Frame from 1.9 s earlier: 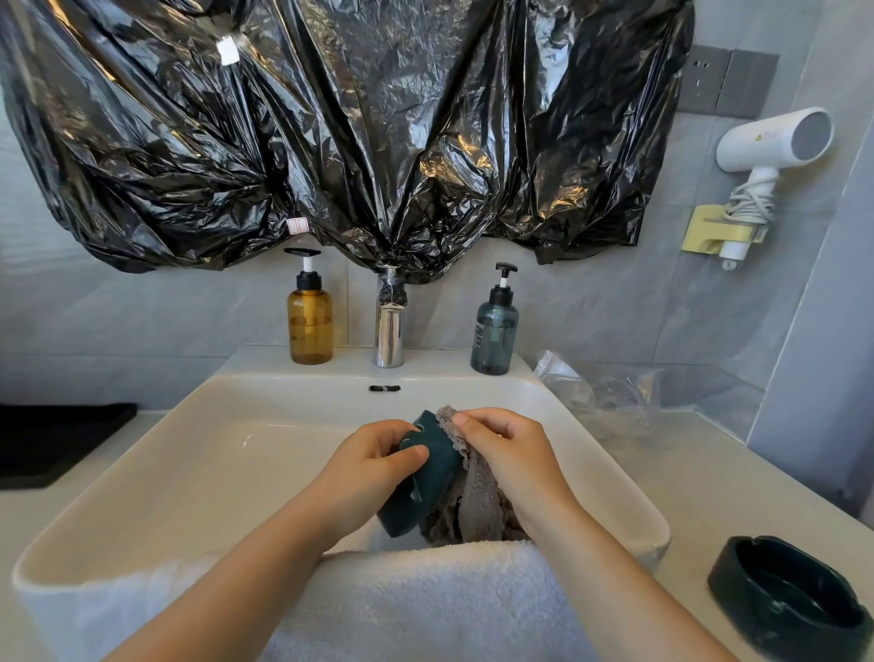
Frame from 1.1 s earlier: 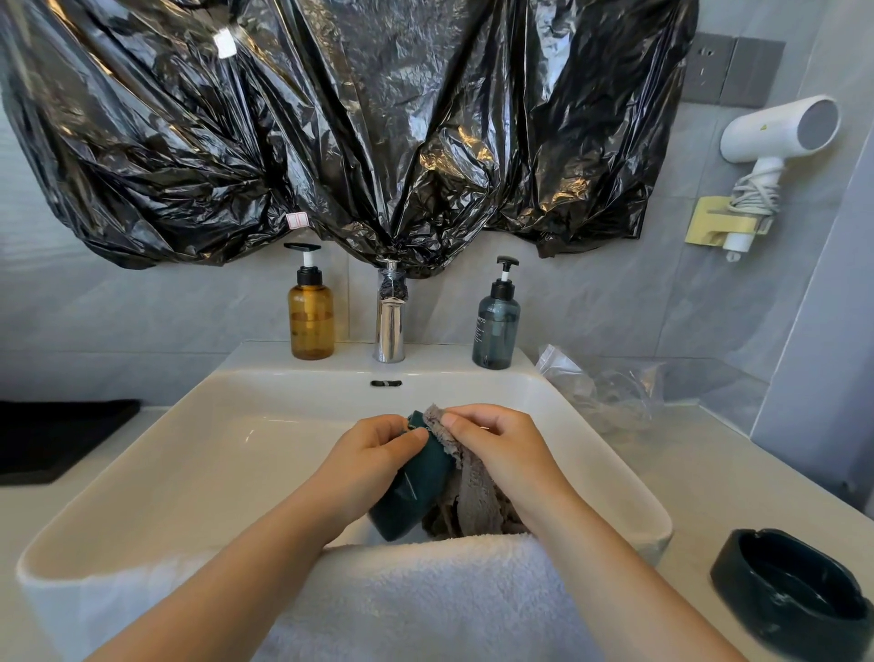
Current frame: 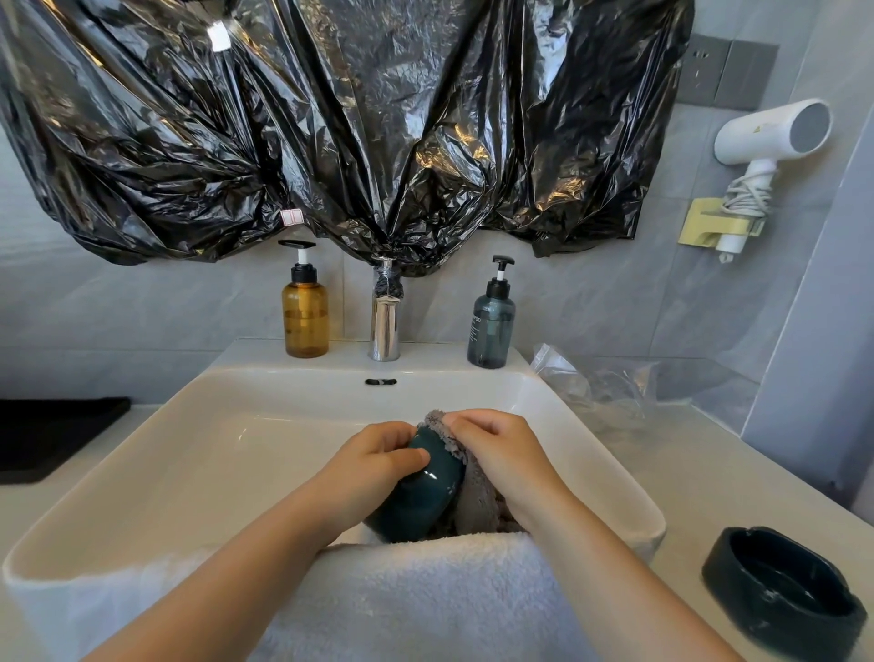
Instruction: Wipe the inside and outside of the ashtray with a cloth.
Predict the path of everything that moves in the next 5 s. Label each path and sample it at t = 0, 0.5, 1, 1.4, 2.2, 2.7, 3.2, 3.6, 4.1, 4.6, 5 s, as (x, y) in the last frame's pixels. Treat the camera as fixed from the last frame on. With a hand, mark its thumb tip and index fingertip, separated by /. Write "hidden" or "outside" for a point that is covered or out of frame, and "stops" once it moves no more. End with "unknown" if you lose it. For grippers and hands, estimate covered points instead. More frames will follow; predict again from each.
dark teal ceramic ashtray: (417, 487) (425, 476) (423, 472) (387, 445) (399, 449) (379, 423) (390, 425) (380, 412) (387, 408) (380, 415) (373, 417)
gray-brown cloth: (472, 491) (478, 490) (478, 488) (469, 474) (460, 476) (445, 494) (450, 465) (437, 482) (446, 500) (448, 482) (439, 486)
left hand: (424, 450)/(434, 462) (424, 446)/(436, 453) (434, 453)/(438, 459) (380, 403)/(391, 406) (387, 394)/(404, 410) (352, 377)/(373, 382) (384, 388)/(400, 392) (371, 377)/(389, 383) (347, 374)/(379, 367) (349, 375)/(379, 375) (349, 378)/(377, 378)
right hand: (449, 411)/(433, 411) (466, 408)/(448, 413) (467, 408)/(452, 416) (480, 401)/(483, 389) (454, 399)/(436, 403) (428, 443)/(418, 456) (449, 394)/(437, 375) (420, 422)/(406, 409) (449, 431)/(439, 432) (449, 412)/(442, 408) (417, 428)/(408, 420)

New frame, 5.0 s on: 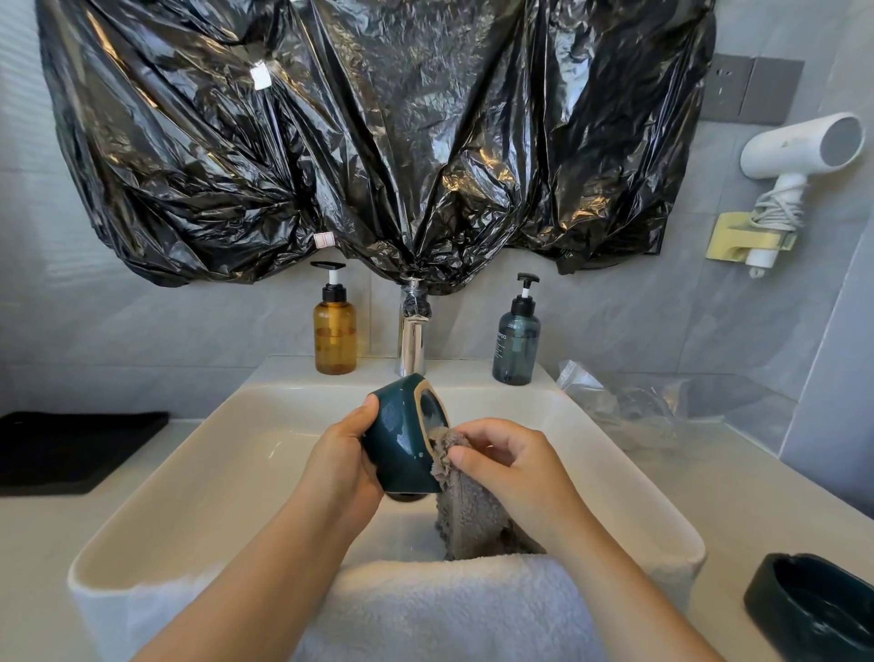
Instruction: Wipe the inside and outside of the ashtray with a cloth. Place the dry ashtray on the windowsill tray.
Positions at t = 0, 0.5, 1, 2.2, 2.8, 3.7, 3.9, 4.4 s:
dark teal ceramic ashtray: (406, 435) (428, 455) (414, 449) (413, 458) (414, 458) outside outside outside
gray-brown cloth: (472, 505) (489, 504) (480, 520) (486, 518) (560, 469) outside hidden hidden
left hand: (382, 397)/(409, 396) (410, 411)/(434, 415) (392, 405)/(414, 408) (391, 416)/(409, 416) (402, 411)/(405, 417) outside outside outside
right hand: (450, 447)/(441, 439) (478, 430)/(472, 421) (447, 458)/(439, 456) (467, 516)/(483, 459) (542, 438)/(549, 440) outside/(859, 651) outside outside

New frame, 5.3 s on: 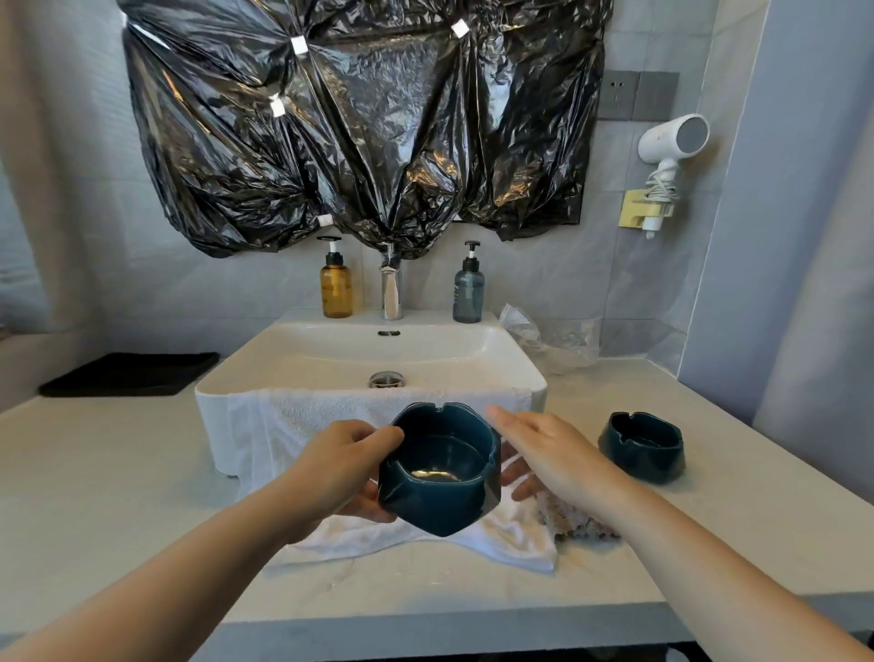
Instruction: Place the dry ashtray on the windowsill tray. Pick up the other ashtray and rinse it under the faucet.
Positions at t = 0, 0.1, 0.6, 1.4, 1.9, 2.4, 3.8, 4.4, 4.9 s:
dark teal ceramic ashtray: (440, 467) (390, 469) (104, 404) (104, 348) (112, 354) (115, 357) (104, 353) (104, 353) hidden
left hand: (398, 435)/(399, 460) (350, 440)/(351, 465) (53, 394)/(67, 415) (83, 345)/(75, 360) (97, 351)/(91, 364) (103, 353)/(84, 366) (143, 355)/(154, 352) (336, 366)/(344, 357) (489, 424)/(498, 417)
right hand: (487, 406)/(476, 439) (463, 412)/(466, 446) (245, 406)/(259, 418) (176, 339)/(184, 347) (182, 358)/(189, 364) (180, 361)/(188, 365) (213, 326)/(213, 334) (457, 366)/(453, 369) (644, 451)/(641, 445)

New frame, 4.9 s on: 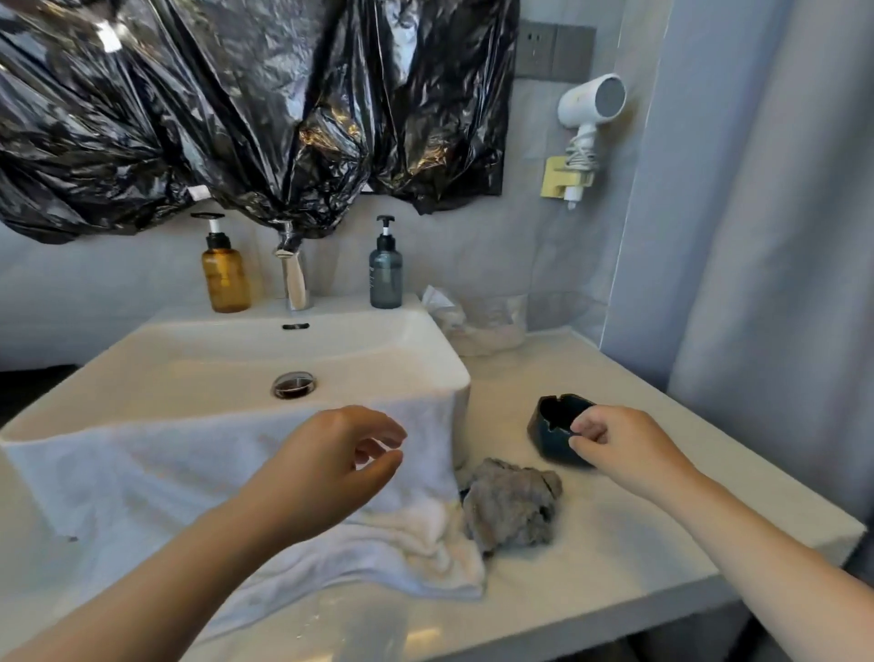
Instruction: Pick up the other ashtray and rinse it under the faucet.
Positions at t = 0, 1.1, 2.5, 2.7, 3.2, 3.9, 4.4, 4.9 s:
dark teal ceramic ashtray: (561, 429) (520, 393) (282, 299) (280, 304) (285, 304) (287, 318) (289, 321) (302, 339)
chrome faucet lever: (285, 228) (285, 228) (285, 228) (287, 226) (287, 226) (280, 205) stops
left hand: (397, 446)/(410, 433) (437, 408)/(438, 424) (257, 276)/(259, 289) (251, 281)/(251, 289) (252, 281)/(258, 287) (263, 283)/(266, 294) (267, 287)/(270, 298) (241, 281)/(251, 301)
right hand: (572, 444)/(569, 438) (545, 423)/(548, 415) (316, 247)/(320, 249) (281, 227)/(287, 220) (270, 212)/(278, 218) (271, 197)/(286, 197) (308, 289)/(293, 311) (317, 305)/(310, 323)

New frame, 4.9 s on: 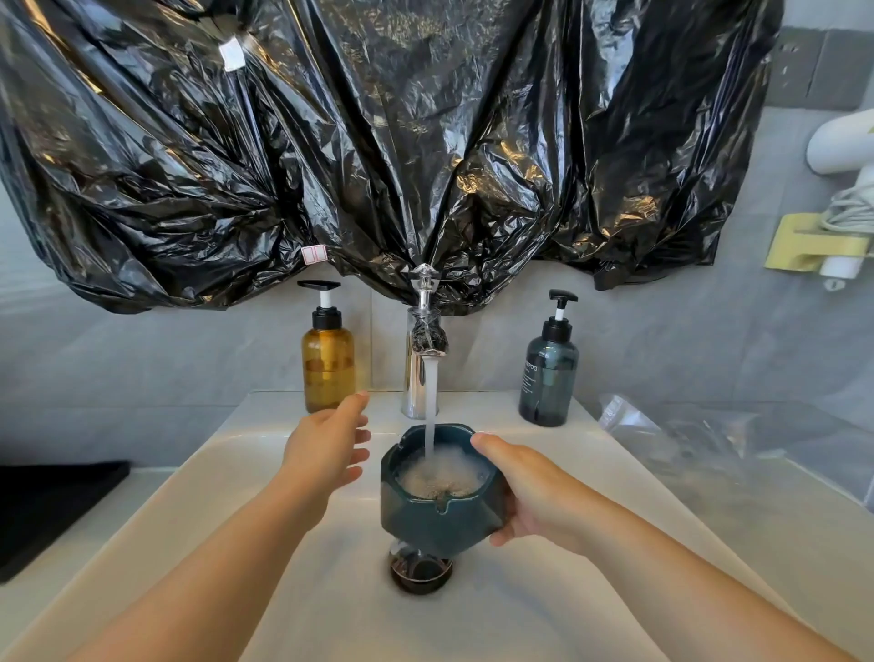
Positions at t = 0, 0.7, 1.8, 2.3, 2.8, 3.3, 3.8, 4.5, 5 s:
dark teal ceramic ashtray: (442, 489) (434, 479) (511, 382) (439, 443) (410, 480) (436, 433) (424, 471) (427, 475) (429, 478)
left hand: (360, 388)/(366, 412) (355, 384)/(365, 417) (361, 392)/(374, 427) (399, 405)/(398, 433) (398, 407)/(395, 435) (431, 412)/(421, 433) (405, 412)/(405, 432) (401, 417)/(401, 441) (366, 389)/(368, 424)
right hand: (472, 435)/(454, 459) (471, 434)/(452, 456) (504, 388)/(508, 338) (469, 404)/(452, 402) (443, 427)/(434, 444) (474, 444)/(451, 452) (447, 445)/(436, 458) (447, 435)/(431, 455) (456, 429)/(438, 459)

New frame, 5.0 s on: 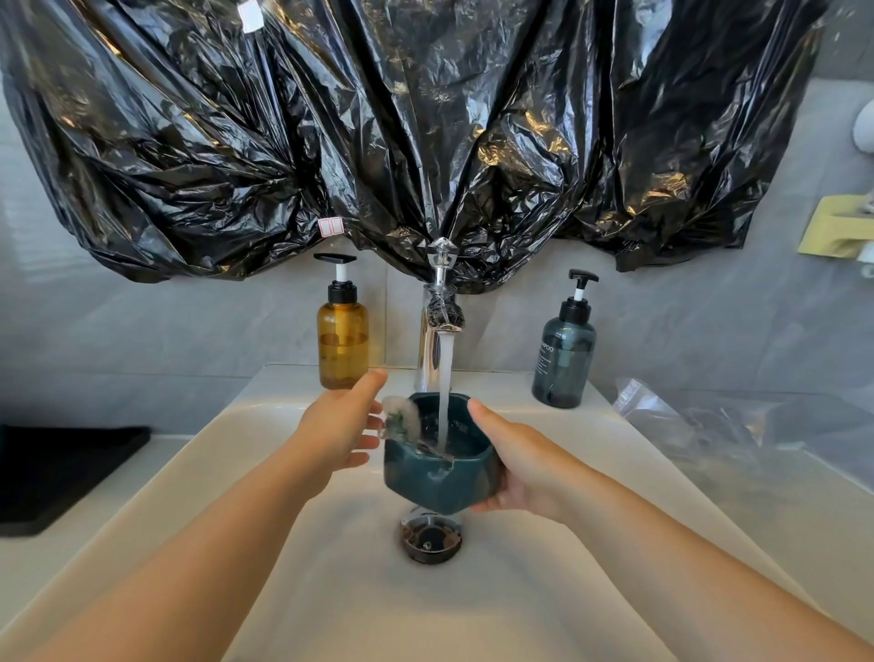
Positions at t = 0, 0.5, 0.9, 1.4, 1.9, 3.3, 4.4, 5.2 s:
dark teal ceramic ashtray: (441, 453) (447, 452) (502, 426) (509, 377) (447, 417) (428, 436) (435, 435) (443, 439)
left hand: (380, 363)/(381, 399) (392, 371)/(394, 408) (394, 375)/(396, 414) (397, 380)/(399, 418) (419, 386)/(421, 404) (409, 383)/(404, 407) (426, 410)/(427, 423) (440, 407)/(455, 420)
right hand: (470, 406)/(450, 435) (482, 402)/(462, 435) (497, 377)/(511, 365) (489, 376)/(511, 325) (478, 366)/(458, 381) (461, 418)/(445, 437) (468, 389)/(436, 432) (465, 384)/(446, 415)

